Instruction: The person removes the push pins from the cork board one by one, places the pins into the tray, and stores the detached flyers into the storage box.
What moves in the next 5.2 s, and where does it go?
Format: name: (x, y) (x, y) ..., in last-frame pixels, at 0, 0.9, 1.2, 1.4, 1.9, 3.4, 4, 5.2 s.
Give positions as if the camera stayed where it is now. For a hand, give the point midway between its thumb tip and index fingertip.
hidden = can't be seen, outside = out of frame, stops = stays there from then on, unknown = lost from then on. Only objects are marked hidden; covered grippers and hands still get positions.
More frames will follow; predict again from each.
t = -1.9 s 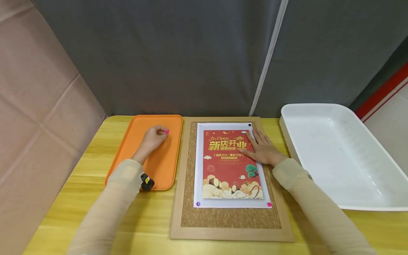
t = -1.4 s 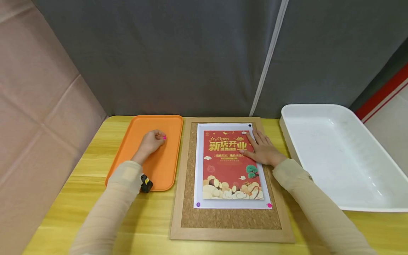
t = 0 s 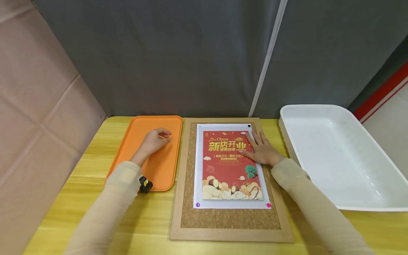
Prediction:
purple push pin: (198, 205) (198, 205) (198, 205) (198, 205) (198, 205) (198, 204) (199, 200) (165, 144)
left hand: (169, 137) (198, 171) (197, 184) (197, 194) (196, 204) (198, 209) (198, 204) (165, 145)
right hand: (243, 142) (244, 142) (247, 145) stops

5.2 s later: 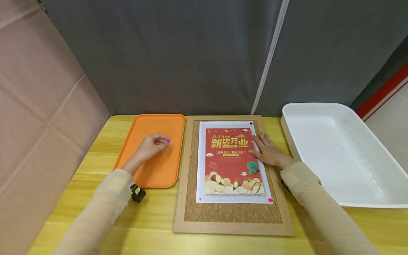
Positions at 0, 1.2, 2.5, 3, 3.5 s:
left hand: (168, 143) (167, 146) (171, 141) (185, 133) (205, 140)

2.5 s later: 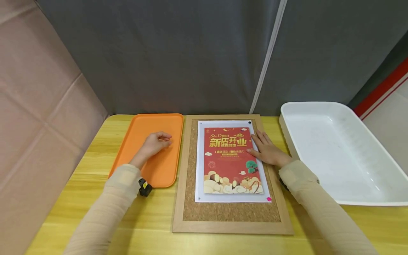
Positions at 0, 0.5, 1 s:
left hand: (170, 141) (183, 133) (203, 139)

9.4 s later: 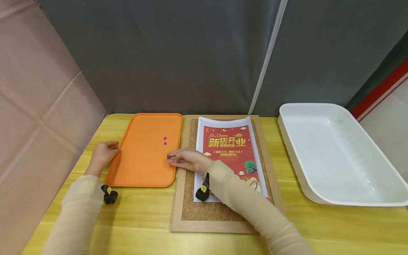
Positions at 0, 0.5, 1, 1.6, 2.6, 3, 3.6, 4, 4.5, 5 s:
left hand: (117, 146) (118, 147) (118, 147) (118, 147) (118, 141) (146, 131) (196, 148) (206, 155) (204, 158) unknown
right hand: (169, 157) (165, 160) (165, 160) (171, 154) (229, 147) (242, 161) (259, 179) (265, 189) (267, 198) (269, 203)

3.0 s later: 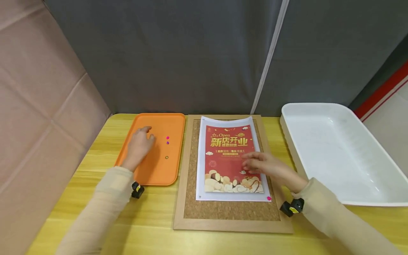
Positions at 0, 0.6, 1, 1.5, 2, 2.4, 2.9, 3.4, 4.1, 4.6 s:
pink push pin: (269, 198) (269, 198) (269, 198) (269, 198) (269, 198) (269, 198) (269, 199) (269, 198) (268, 193) (262, 180)
left hand: (149, 131) (199, 147) (208, 155) (206, 158) unknown
right hand: (244, 161) (261, 178) (266, 188) (268, 197) (270, 202) (270, 203) (270, 204) (268, 203) (267, 199) (262, 184)

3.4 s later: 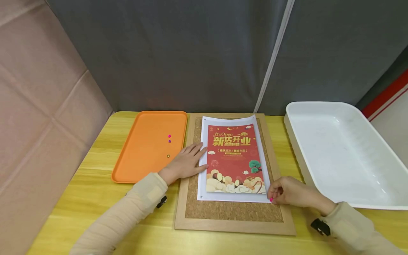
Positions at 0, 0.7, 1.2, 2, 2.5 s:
pink push pin: (272, 200) (271, 195) (265, 182) (237, 168) (211, 159)
right hand: (271, 205) (270, 200) (265, 185) (237, 168) (211, 157)

